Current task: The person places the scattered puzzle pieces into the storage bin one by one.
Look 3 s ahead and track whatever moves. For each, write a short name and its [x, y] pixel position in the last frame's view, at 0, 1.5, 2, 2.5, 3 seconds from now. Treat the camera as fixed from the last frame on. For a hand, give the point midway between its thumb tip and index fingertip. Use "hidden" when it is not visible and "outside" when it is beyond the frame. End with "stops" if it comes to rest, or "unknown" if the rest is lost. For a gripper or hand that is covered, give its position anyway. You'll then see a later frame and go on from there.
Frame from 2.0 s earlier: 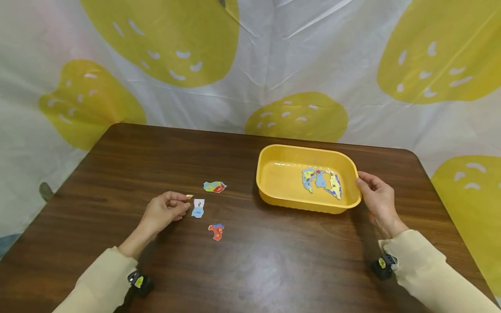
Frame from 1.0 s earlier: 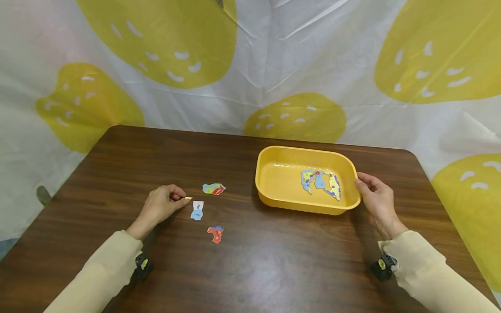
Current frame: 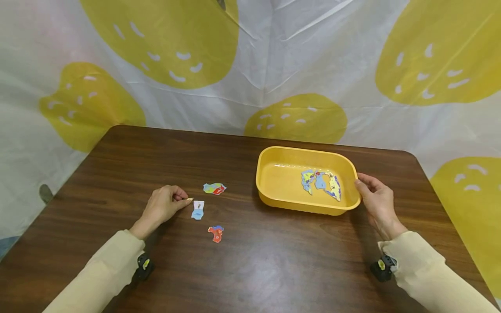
small orange and yellow puzzle piece: [189, 199] [188, 195] [198, 186] [216, 181] [245, 175]
left hand: [194, 197] [194, 194] [203, 185] [219, 181] [244, 173]

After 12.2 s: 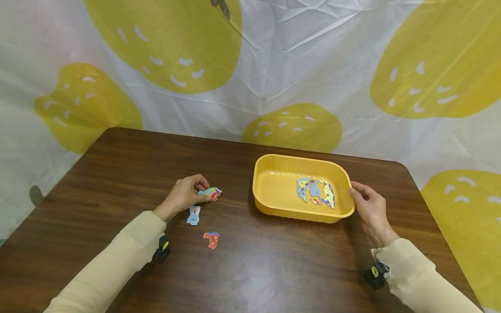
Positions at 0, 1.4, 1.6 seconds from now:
green and red puzzle piece: [211, 194] [231, 168] [248, 165]
left hand: [215, 191] [233, 169] [246, 164]

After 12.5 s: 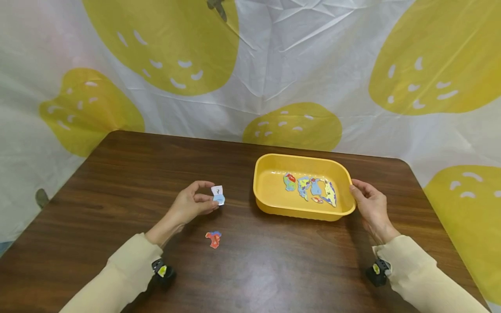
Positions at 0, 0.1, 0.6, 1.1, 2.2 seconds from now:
light blue and white puzzle piece: [218, 195] [221, 192] [235, 182] [247, 179] [275, 169]
left hand: [220, 193] [223, 190] [235, 180] [248, 175] [274, 166]

